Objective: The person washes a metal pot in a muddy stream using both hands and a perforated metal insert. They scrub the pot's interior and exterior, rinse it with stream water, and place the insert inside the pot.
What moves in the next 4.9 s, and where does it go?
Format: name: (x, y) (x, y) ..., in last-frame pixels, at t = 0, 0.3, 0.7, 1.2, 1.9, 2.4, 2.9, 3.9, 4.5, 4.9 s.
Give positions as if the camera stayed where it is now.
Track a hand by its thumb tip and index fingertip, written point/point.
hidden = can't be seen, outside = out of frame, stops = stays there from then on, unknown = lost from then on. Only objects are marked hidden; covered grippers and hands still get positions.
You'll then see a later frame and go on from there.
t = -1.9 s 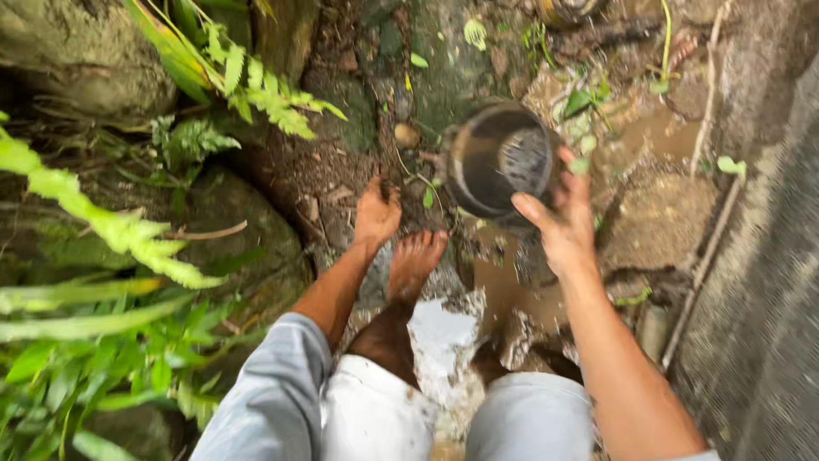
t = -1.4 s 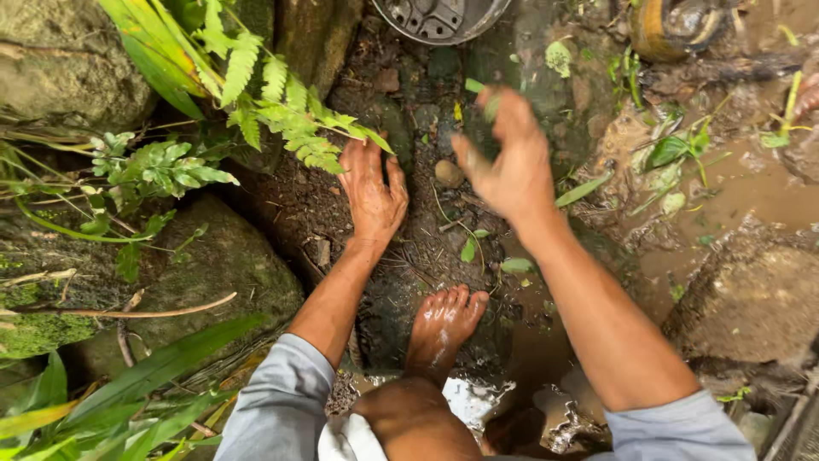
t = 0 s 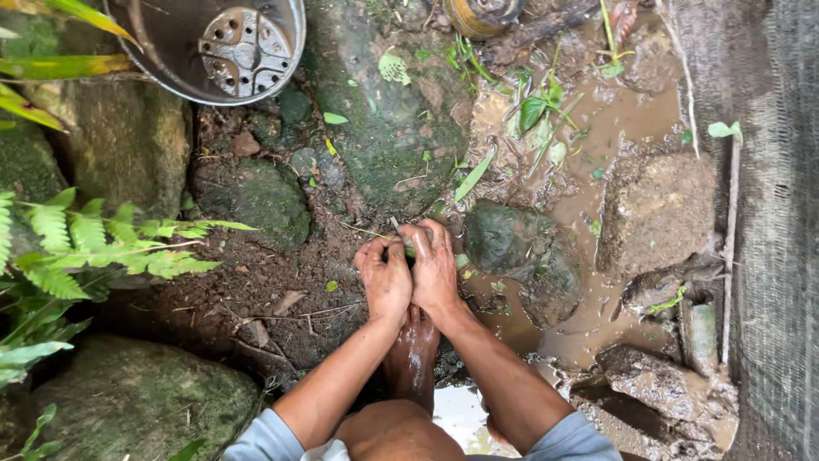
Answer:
left hand: (395, 243)/(397, 243) (403, 238)/(407, 239) (584, 185)/(583, 145) (371, 232)/(361, 196) (417, 204)/(414, 195) (539, 135)/(533, 97) (448, 115)/(428, 69) (422, 94)/(411, 62) (422, 95)/(415, 68) (423, 94)/(416, 69)
right hand: (400, 260)/(404, 228) (412, 258)/(420, 228) (583, 187)/(608, 146) (481, 208)/(471, 198) (410, 294)/(402, 264) (528, 230)/(530, 216) (560, 97)/(563, 76) (484, 164)/(516, 103) (494, 103)/(490, 42) (502, 116)/(489, 75)

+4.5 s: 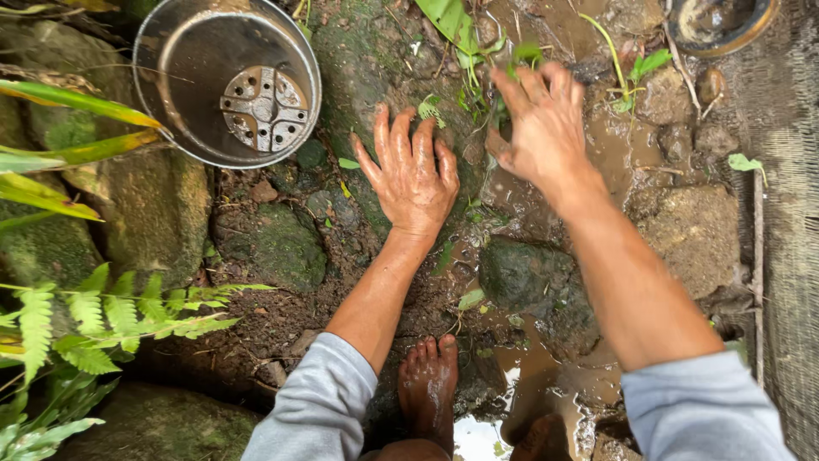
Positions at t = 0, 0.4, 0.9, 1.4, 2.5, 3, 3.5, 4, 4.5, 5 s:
rounded dark green rock: (522, 273) (522, 273) (522, 273) (522, 273) (522, 273) (522, 273) (522, 273) (513, 271) (538, 254) (762, 123)
leafy green plant sprig: (454, 28) (454, 28) (675, 9) hidden hidden hidden hidden hidden hidden hidden
right hand: (506, 141)/(501, 84) (515, 152)/(501, 113) (730, 40)/(753, 12) (481, 225)/(493, 137) (543, 228)/(552, 189) (683, 157)/(692, 142) (484, 297)/(489, 223) (520, 330)/(493, 249) (528, 311)/(541, 220) (688, 169)/outside

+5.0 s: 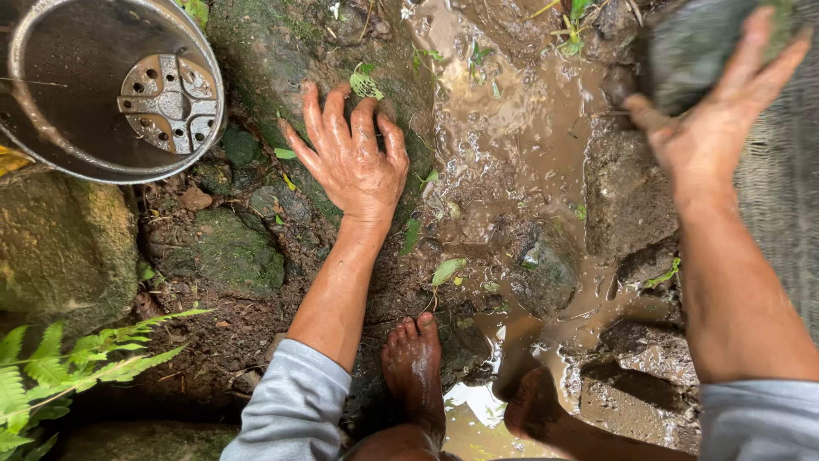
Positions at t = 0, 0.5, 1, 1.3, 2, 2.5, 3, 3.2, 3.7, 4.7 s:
rounded dark green rock: (710, 51) (679, 76) (676, 98) stops
right hand: (643, 109)/(785, 25) (611, 146)/(728, 70) (503, 179)/(515, 139) (443, 181)/(466, 137) (427, 273)/(427, 256) (658, 176)/(656, 167) (464, 294)/(420, 285) (477, 295)/(445, 288) (418, 263)/(425, 219) (447, 281)/(441, 255)

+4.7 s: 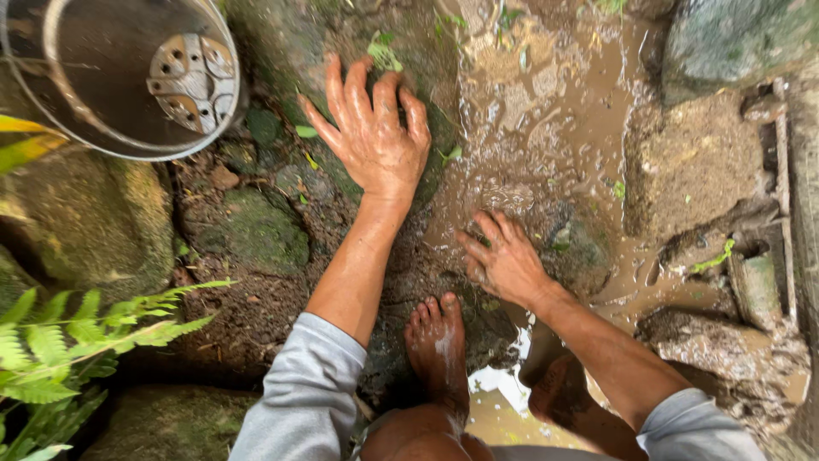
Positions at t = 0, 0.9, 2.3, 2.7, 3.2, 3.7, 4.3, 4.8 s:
right hand: (472, 263)/(467, 237) (747, 139)/(773, 116) (519, 277)/(492, 225) (485, 286)/(494, 230) (473, 242)/(490, 232) (477, 270)/(485, 243) (478, 283)/(475, 245) (485, 279)/(477, 232)

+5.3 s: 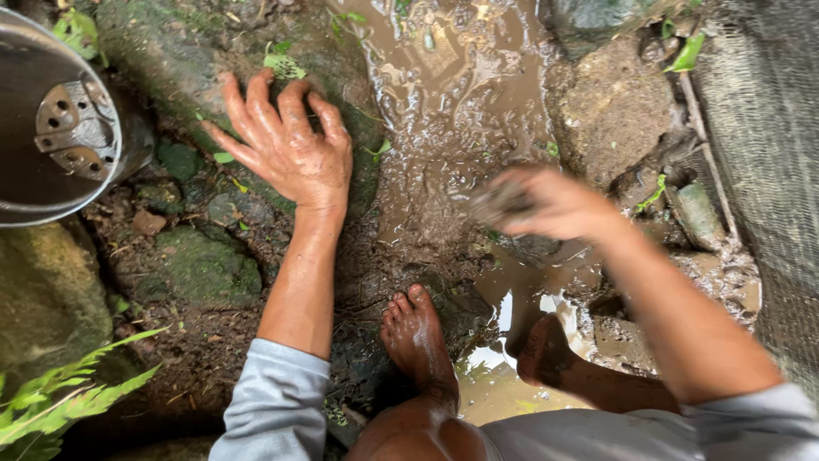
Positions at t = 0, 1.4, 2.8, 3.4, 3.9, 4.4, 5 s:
left hand: (305, 92)/(306, 88) (308, 94)/(301, 84) (311, 92)/(293, 79) (300, 85)/(288, 75) (304, 87)/(294, 78) (303, 90)/(291, 80) (307, 89)/(298, 83)
right hand: (504, 231)/(495, 211) (483, 265)/(440, 246) (439, 17)/outside outside outside outside outside

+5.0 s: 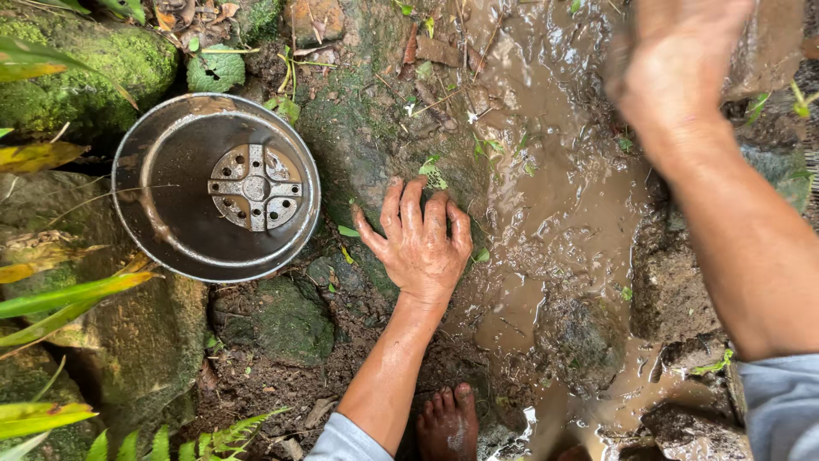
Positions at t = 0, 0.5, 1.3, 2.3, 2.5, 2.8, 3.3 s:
right hand: (644, 43)/(652, 6) outside outside (469, 3)/outside (490, 44)/(492, 25) (497, 28)/outside unknown

